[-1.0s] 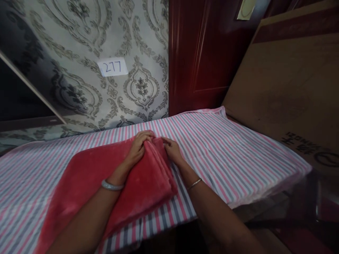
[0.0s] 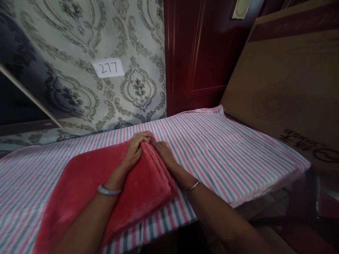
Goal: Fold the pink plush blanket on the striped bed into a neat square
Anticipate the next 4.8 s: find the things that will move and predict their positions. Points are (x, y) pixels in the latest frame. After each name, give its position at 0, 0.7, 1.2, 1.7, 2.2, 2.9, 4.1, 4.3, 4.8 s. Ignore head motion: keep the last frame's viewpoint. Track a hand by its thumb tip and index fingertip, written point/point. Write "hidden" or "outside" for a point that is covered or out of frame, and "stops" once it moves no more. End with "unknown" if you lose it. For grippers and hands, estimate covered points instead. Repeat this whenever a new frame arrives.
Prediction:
pink plush blanket: (110, 189) (111, 189) (114, 191) (114, 191) (114, 191) (114, 191) (117, 186) (115, 187) (119, 185)
left hand: (147, 142)/(150, 145) (147, 145)/(151, 147) (146, 144)/(151, 132) (158, 152)/(157, 141) (113, 148)/(111, 139) (97, 164)/(96, 157) (79, 195)/(81, 187) (76, 195)/(76, 187) (67, 205)/(73, 194)
right hand: (151, 148)/(144, 143) (157, 149)/(151, 149) (164, 143)/(159, 140) (163, 138)/(160, 137) (149, 129)/(149, 130) (142, 148)/(146, 142) (156, 162)/(157, 159) (154, 160)/(156, 150) (162, 167)/(158, 163)

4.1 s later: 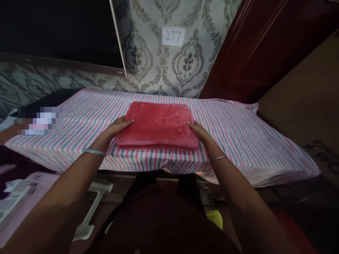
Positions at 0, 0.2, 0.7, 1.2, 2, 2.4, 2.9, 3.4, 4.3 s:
left hand: (136, 120)/(133, 118) (138, 117)/(134, 115) (131, 121)/(129, 120) (131, 126)/(122, 118) (162, 139)/(158, 126) (160, 136)/(157, 124) (150, 105)/(146, 102) (149, 108)/(146, 106) (157, 109)/(155, 103)
right hand: (185, 121)/(184, 122) (186, 118)/(187, 115) (192, 122)/(187, 122) (192, 129)/(198, 122) (166, 137)/(169, 124) (168, 133)/(170, 121) (172, 104)/(175, 104) (173, 107)/(175, 108) (167, 110)/(166, 106)

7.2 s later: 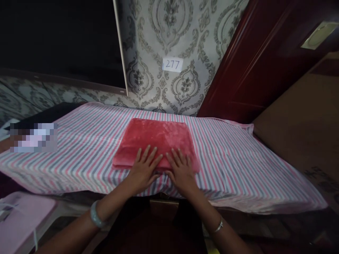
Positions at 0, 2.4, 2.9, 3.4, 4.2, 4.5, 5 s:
pink plush blanket: (157, 143) (160, 147) (161, 150) (160, 151) (165, 151) (165, 150) (167, 155)
left hand: (156, 172)/(162, 155) (131, 148)/(128, 138) unknown
right hand: (168, 168)/(167, 154) (192, 151)/(195, 144) (195, 153)/(196, 147) (193, 151)/(192, 144) (193, 138)/(193, 131) (211, 140)/(210, 140) (195, 162)/(183, 162)

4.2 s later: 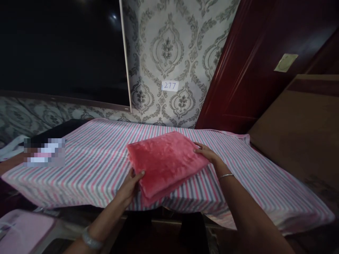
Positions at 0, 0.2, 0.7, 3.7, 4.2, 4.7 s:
right hand: (193, 150)/(192, 143) (209, 151)/(209, 151) (194, 171)/(184, 173) unknown

